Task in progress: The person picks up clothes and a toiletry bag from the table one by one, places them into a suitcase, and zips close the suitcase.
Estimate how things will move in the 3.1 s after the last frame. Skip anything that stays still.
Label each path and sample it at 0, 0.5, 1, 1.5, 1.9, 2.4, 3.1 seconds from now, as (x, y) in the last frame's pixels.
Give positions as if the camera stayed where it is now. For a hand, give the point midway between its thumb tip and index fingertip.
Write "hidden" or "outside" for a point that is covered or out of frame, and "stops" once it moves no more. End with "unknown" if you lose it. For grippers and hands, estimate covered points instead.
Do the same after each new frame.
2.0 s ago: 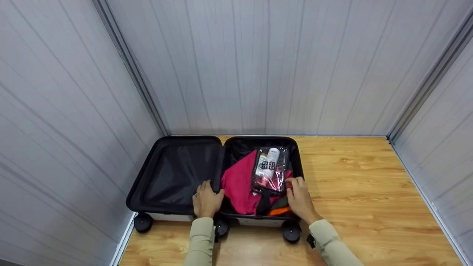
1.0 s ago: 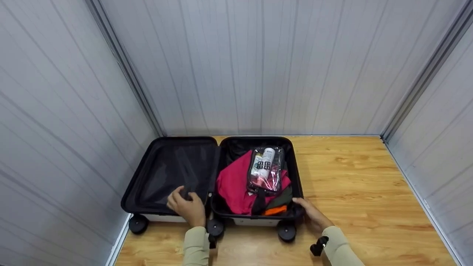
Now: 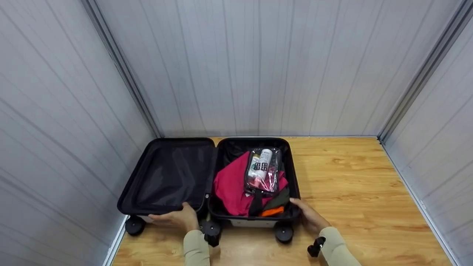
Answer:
left hand: (164, 208) (165, 209) (162, 214) (163, 213) (162, 212) (156, 202) unknown

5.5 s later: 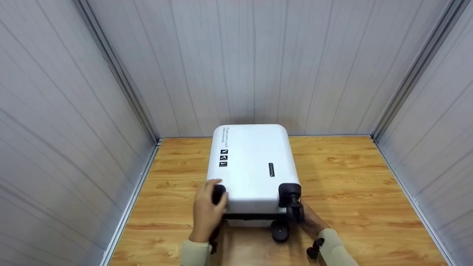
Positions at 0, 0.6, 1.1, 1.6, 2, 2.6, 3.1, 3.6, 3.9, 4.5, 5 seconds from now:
left hand: (222, 185) (206, 185) (202, 195) (202, 197) (202, 197) (201, 197) (201, 199) (201, 199) (201, 199) (201, 200) (202, 204)

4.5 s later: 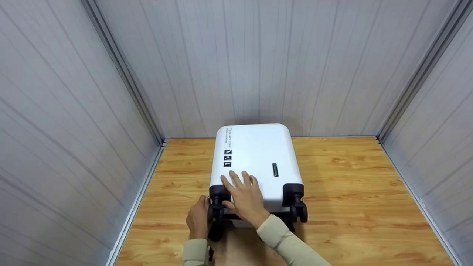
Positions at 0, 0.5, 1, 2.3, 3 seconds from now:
left hand: (205, 200) (206, 204) (205, 207) (215, 222) (209, 215)
right hand: (219, 188) (220, 185) (220, 184) (229, 181) (284, 196)

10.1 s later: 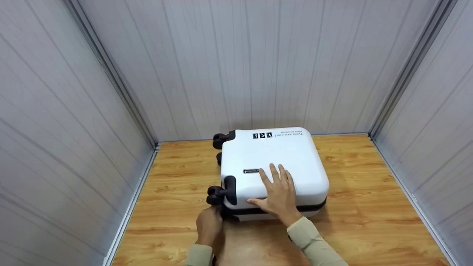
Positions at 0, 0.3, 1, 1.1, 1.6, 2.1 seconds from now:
left hand: (216, 212) (218, 213) (235, 220) stops
right hand: (252, 184) (251, 184) (258, 179) (269, 172) (319, 159) unknown

